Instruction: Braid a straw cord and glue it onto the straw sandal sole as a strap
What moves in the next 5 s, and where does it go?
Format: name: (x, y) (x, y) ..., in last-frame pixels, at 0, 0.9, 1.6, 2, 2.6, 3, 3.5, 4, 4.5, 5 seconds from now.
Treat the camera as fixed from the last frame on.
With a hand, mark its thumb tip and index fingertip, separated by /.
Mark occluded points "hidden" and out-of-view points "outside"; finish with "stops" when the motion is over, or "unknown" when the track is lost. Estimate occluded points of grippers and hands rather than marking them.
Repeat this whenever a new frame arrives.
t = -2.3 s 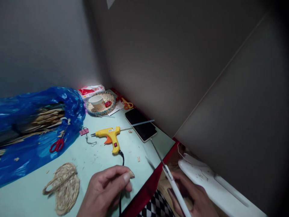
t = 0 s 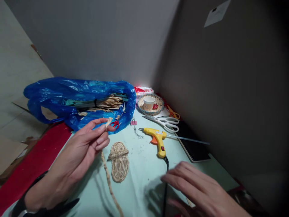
braided straw cord: (107, 175) (138, 170) (126, 162) (124, 160) (125, 159) (125, 160) (125, 162) (119, 156) (120, 157) (119, 158)
left hand: (108, 129)/(109, 120) (115, 133)/(126, 130) (119, 134)/(124, 134) (118, 135)/(124, 136) (119, 136)/(124, 136) (120, 137)/(124, 138) (118, 140)/(125, 138) (119, 140)/(122, 142) stops

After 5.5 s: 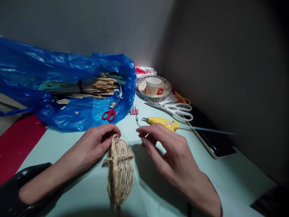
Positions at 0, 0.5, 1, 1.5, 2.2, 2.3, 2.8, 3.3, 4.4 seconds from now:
braided straw cord: (116, 175) (113, 168) (111, 162) (112, 161) (116, 167) (117, 168) (109, 175) (105, 173) (104, 173)
left hand: (119, 136)/(120, 139) (120, 137)/(120, 140) (123, 139)/(120, 143) (122, 139)/(121, 143) (120, 139)/(120, 141) (119, 139)/(119, 140) (119, 141)/(117, 143) (121, 141)/(116, 144) (125, 144)/(122, 148)
right hand: (144, 140)/(136, 136) (130, 138)/(130, 142) (127, 139)/(127, 142) (123, 140)/(126, 144) (123, 141)/(124, 141) (121, 143)/(124, 142) (116, 144)/(122, 142) (122, 143)/(122, 142) (134, 137)/(128, 136)

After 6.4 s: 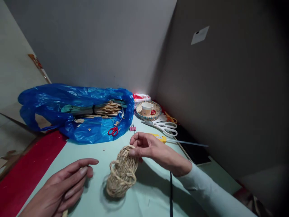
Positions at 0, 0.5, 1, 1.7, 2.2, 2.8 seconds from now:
braided straw cord: hidden hidden (116, 188) hidden hidden (123, 148)
woven straw sandal sole: (123, 171) (135, 154) (130, 157) (128, 161) (132, 166) (126, 162)
right hand: (126, 151)/(132, 147) (141, 146)/(147, 140) (150, 144)/(150, 140) (134, 171)/(132, 169) (170, 157)/(165, 154) (161, 146)/(164, 149)

